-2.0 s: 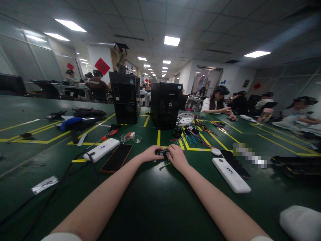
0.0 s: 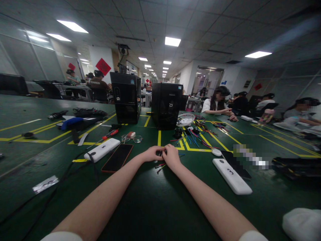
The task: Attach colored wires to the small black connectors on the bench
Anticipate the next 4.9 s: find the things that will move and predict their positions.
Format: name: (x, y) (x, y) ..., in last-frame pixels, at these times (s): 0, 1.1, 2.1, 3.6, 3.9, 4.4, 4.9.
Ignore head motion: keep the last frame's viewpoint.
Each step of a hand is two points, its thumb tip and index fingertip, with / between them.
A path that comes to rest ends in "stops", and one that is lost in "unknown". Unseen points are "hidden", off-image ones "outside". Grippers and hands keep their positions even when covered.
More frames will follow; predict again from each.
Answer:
small black connector with colored wires: (161, 154) (161, 153) (163, 153) (205, 154) stops
right hand: (164, 151)/(163, 152) (166, 164)/(163, 164) (167, 157)/(165, 151) (208, 148)/(205, 145) (207, 151)/(203, 149) (205, 151)/(202, 152) unknown

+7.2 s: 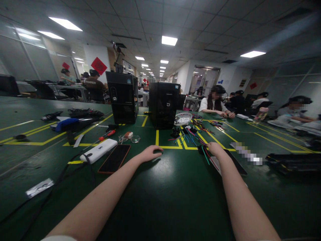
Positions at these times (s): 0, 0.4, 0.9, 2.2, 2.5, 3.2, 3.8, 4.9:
small black connector with colored wires: (202, 149) (202, 149) (201, 149) (158, 153) stops
left hand: (162, 154)/(163, 151) (161, 154)/(163, 151) (161, 154)/(163, 151) (161, 161)/(163, 150) (160, 159)/(163, 151) stops
right hand: (207, 145)/(207, 146) (207, 144)/(205, 144) (206, 145)/(204, 146) (162, 156)/(158, 149) (159, 157)/(155, 154) (162, 155)/(159, 150) (162, 155)/(159, 153) (157, 163)/(158, 161)

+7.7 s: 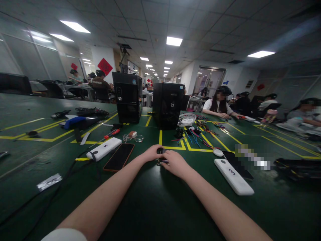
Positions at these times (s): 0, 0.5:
right hand: (163, 164)/(162, 160) (170, 166)/(168, 163)

